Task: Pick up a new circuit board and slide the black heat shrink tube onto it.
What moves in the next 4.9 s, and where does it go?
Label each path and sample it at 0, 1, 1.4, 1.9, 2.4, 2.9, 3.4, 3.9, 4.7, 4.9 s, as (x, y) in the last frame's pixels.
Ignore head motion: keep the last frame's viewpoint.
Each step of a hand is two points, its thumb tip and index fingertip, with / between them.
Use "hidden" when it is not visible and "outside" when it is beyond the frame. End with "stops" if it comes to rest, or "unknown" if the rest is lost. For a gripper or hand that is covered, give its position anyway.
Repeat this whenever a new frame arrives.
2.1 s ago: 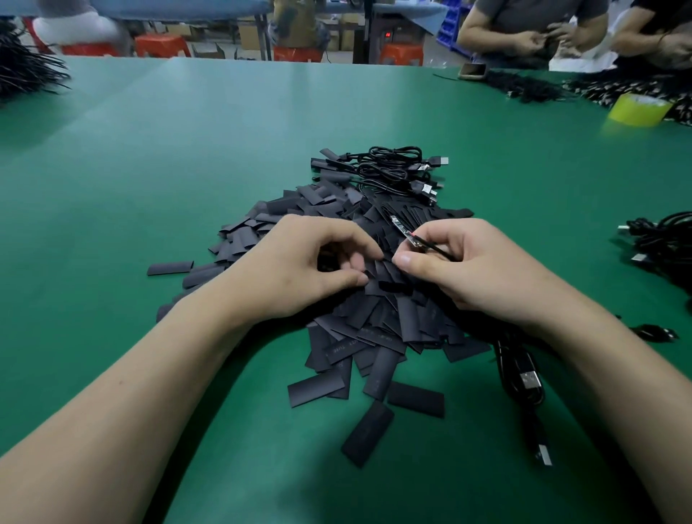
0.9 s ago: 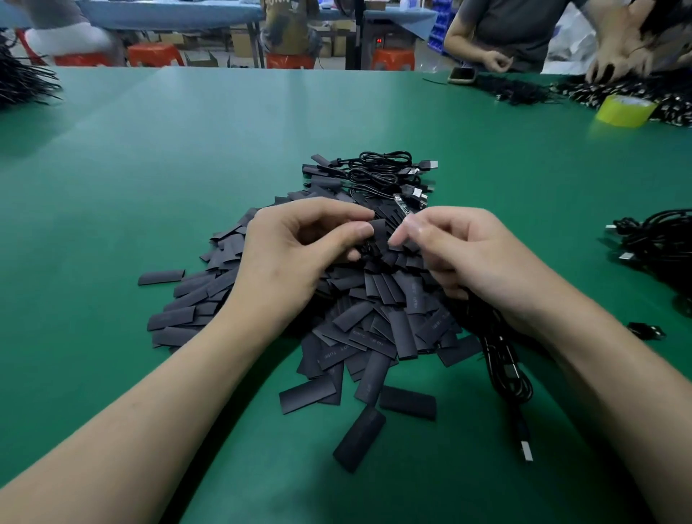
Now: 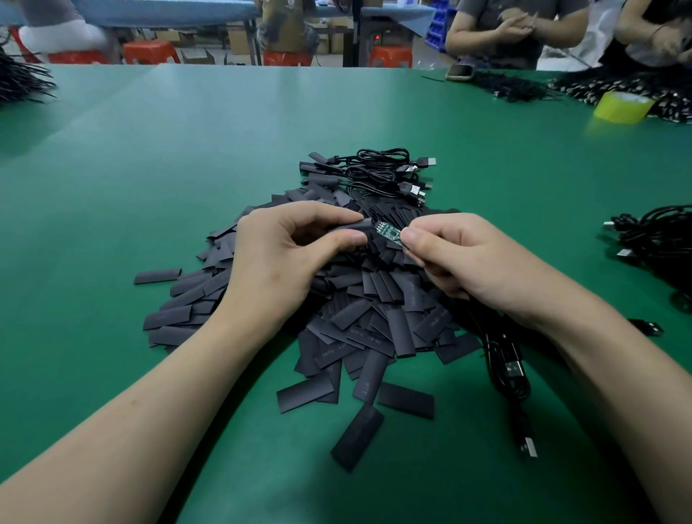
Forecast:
small circuit board with black USB cable: (390, 232) (396, 269) (396, 268) (396, 269) (390, 248) (388, 246) (388, 242) (387, 237) (388, 226) (388, 226)
black heat shrink tube: (357, 226) (378, 268) (379, 268) (379, 270) (367, 246) (365, 245) (367, 241) (367, 237) (370, 219) (371, 219)
left hand: (360, 235)/(359, 217) (382, 275)/(382, 252) (383, 280)/(383, 255) (388, 276)/(389, 255) (378, 252)/(374, 234) (375, 251)/(376, 235) (374, 245)/(376, 231) (373, 243)/(376, 224) (368, 225)/(351, 197) (364, 224)/(353, 203)
right hand: (400, 230)/(427, 266) (397, 264)/(423, 294) (398, 261)/(423, 292) (397, 263)/(425, 294) (400, 249)/(406, 247) (398, 249)/(399, 249) (404, 244)/(400, 241) (398, 243)/(400, 233) (400, 234)/(403, 235) (399, 236)/(402, 236)

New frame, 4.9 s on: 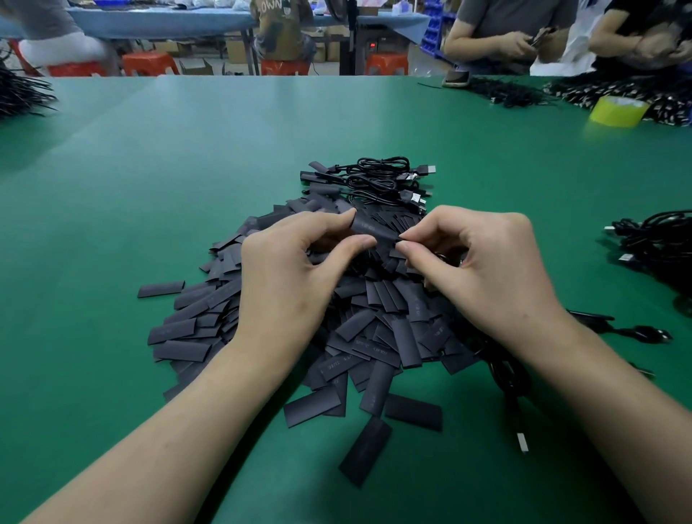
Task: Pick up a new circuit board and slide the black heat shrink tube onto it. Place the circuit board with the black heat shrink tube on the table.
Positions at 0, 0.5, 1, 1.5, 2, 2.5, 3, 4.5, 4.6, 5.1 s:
small circuit board with black USB cable: (390, 236) (396, 235) (420, 198) (375, 173) hidden hidden hidden hidden hidden hidden
black heat shrink tube: (373, 229) (381, 228) (408, 191) (364, 167) hidden hidden hidden hidden hidden hidden
small circuit board with black USB cable: hidden hidden (454, 267) (454, 267) (467, 258) (634, 171) (379, 244) (373, 259) (372, 259) (382, 248)
small circuit board with black USB cable: hidden hidden (465, 268) (465, 268) (476, 259) (654, 176) (388, 240) (385, 257) (386, 257) (440, 229)
small circuit board with black USB cable: hidden hidden (476, 269) (476, 269) (483, 260) (675, 178) (396, 234) (395, 244) (394, 243) (447, 228)
left hand: (367, 235)/(355, 213) (371, 236)/(362, 210) (384, 246)/(379, 210) (384, 251)/(389, 240) (386, 253)/(393, 247) (385, 258)/(395, 256) (366, 235)/(379, 260) (373, 260)/(374, 262) (374, 261)/(378, 261) (381, 250)/(384, 255)
right hand: (402, 246)/(405, 246) (407, 241)/(409, 242) (431, 207)/(436, 212) (376, 165)/(398, 165) (463, 263)/(483, 257) (586, 139)/(531, 139) (384, 215)/(389, 207) (385, 251)/(379, 256) (384, 249)/(376, 256) (423, 235)/(438, 247)

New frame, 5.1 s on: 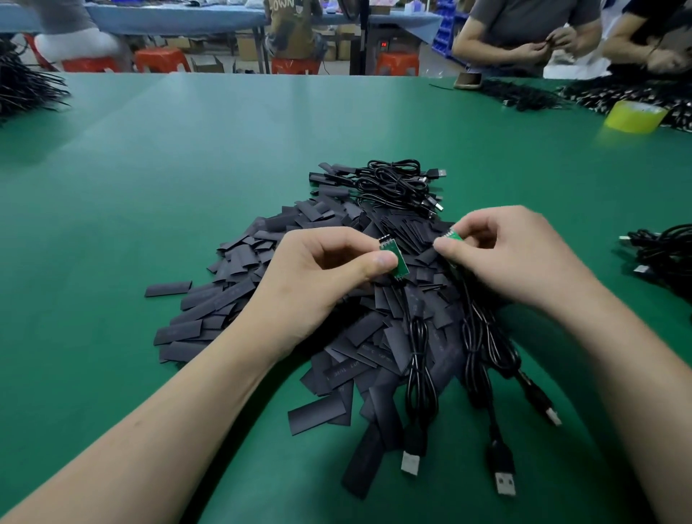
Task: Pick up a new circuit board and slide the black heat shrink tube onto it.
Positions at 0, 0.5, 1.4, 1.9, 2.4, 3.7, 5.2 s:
small circuit board with black USB cable: (394, 258) (412, 210) (395, 232) (402, 236) (397, 234) (390, 261) (389, 257)
small circuit board with black USB cable: (451, 237) (470, 377) stops
small circuit board with black USB cable: (458, 236) (500, 347) stops
left hand: (391, 258)/(394, 263) (368, 244)/(375, 241) (381, 267)/(379, 240) (360, 257)/(370, 247) (382, 257)/(375, 236) (378, 264)/(378, 244) (381, 253)/(383, 246)
right hand: (433, 242)/(448, 255) (411, 227)/(410, 245) (399, 238)/(392, 256) (392, 251)/(394, 243) (387, 241)/(393, 263) (391, 249)/(398, 278) (398, 250)/(396, 263)

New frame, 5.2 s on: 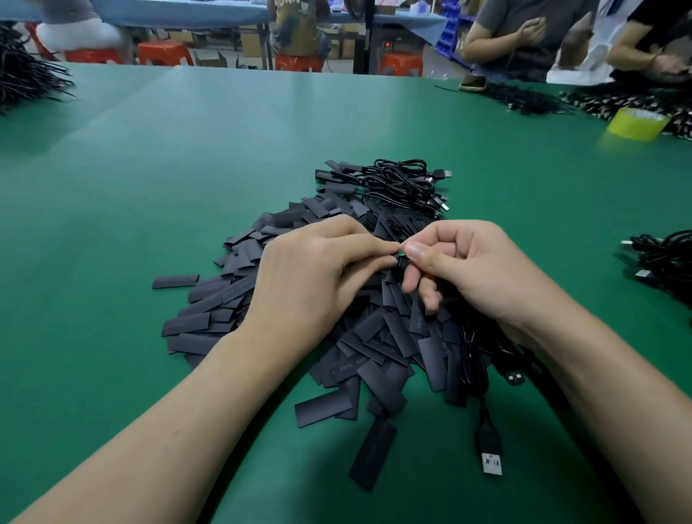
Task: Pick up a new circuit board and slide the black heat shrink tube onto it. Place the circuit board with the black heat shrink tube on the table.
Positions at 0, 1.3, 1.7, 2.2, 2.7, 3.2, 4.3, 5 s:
small circuit board with black USB cable: (400, 254) (402, 251) (399, 245) (398, 239) (383, 140) hidden hidden hidden
small circuit board with black USB cable: (475, 373) (475, 373) (475, 373) (475, 373) (475, 373) (440, 255) (410, 257) (408, 264)
small circuit board with black USB cable: (531, 373) (531, 373) (531, 373) (531, 373) (531, 373) (449, 257) (415, 246) (414, 255)
black heat shrink tube: (389, 257) (383, 248) (384, 232) (386, 225) (372, 138) hidden hidden hidden
left hand: (390, 250)/(392, 243) (384, 252)/(388, 229) (378, 240)/(366, 211) (396, 253)/(374, 196) (397, 257)/(393, 244) (398, 262)/(398, 256) (409, 255)/(399, 280) (404, 265)/(402, 285)
right hand: (406, 247)/(403, 261) (410, 248)/(410, 266) (404, 250)/(402, 266) (405, 243)/(398, 261) (403, 138)/(392, 142) (428, 247)/(452, 253) (404, 245)/(418, 264) (411, 251)/(421, 273)

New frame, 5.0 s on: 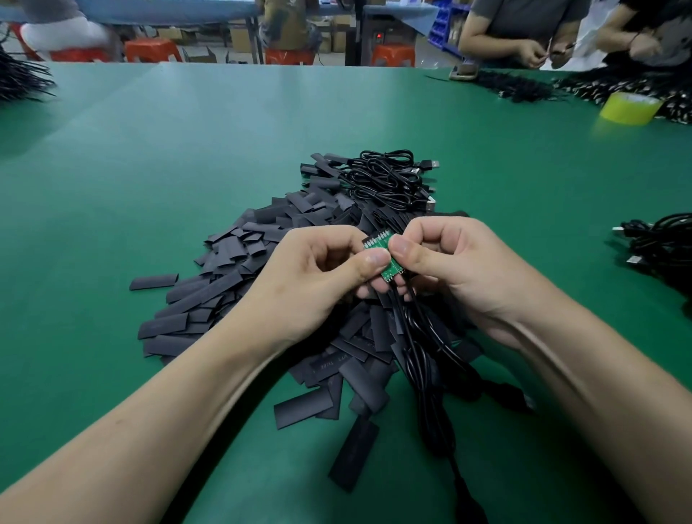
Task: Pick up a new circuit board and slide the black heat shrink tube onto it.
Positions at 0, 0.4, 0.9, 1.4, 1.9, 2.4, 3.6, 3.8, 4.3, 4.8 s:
small circuit board with black USB cable: (379, 256) (377, 257) (375, 262) (372, 261) (369, 252) (368, 248) (394, 218) (390, 221) (402, 207) (403, 215)
small circuit board with black USB cable: (390, 247) (388, 249) (387, 254) (385, 254) (382, 246) (439, 235) hidden hidden hidden hidden
black heat shrink tube: hidden hidden hidden hidden hidden hidden (375, 252) (373, 256) (376, 253) (352, 231)
left hand: (384, 258)/(384, 279) (382, 258)/(379, 280) (382, 259)/(357, 285) (378, 259)/(348, 282) (373, 254)/(347, 278) (373, 244)/(354, 275) (396, 269)/(374, 239) (395, 277)/(361, 246) (400, 279)/(367, 249) (355, 238)/(352, 214)
right hand: (390, 244)/(401, 266) (386, 243)/(399, 263) (384, 254)/(387, 261) (381, 258)/(394, 264) (381, 251)/(391, 261) (437, 236)/(445, 250) (390, 237)/(391, 262) (382, 251)/(394, 267) (387, 236)/(395, 251) (417, 213)/(407, 240)

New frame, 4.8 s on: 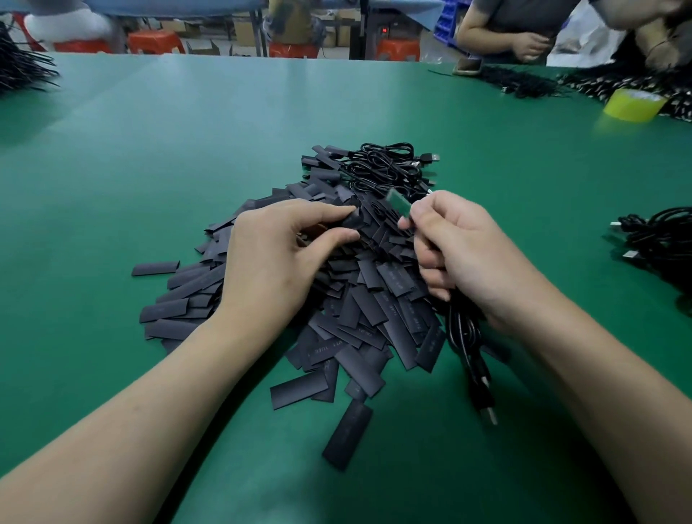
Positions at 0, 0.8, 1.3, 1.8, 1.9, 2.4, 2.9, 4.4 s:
small circuit board with black USB cable: (399, 202) (379, 223) (382, 246) (376, 245) (376, 239) (384, 236) (379, 238) (381, 219)
black heat shrink tube: (350, 220) (350, 222) (370, 246) (357, 241) (355, 237) (362, 235) (358, 234) (364, 209)
left hand: (354, 227)/(351, 204) (352, 232)/(347, 210) (367, 250)/(372, 227) (357, 238)/(359, 227) (363, 235)/(361, 225) (367, 238)/(374, 225) (368, 234)/(380, 227) (349, 213)/(347, 196)
right hand: (415, 203)/(405, 230) (394, 222)/(397, 254) (386, 241)/(391, 273) (380, 246)/(389, 259) (383, 237)/(389, 246) (397, 232)/(393, 226) (394, 238)/(391, 236) (396, 224)/(398, 230)

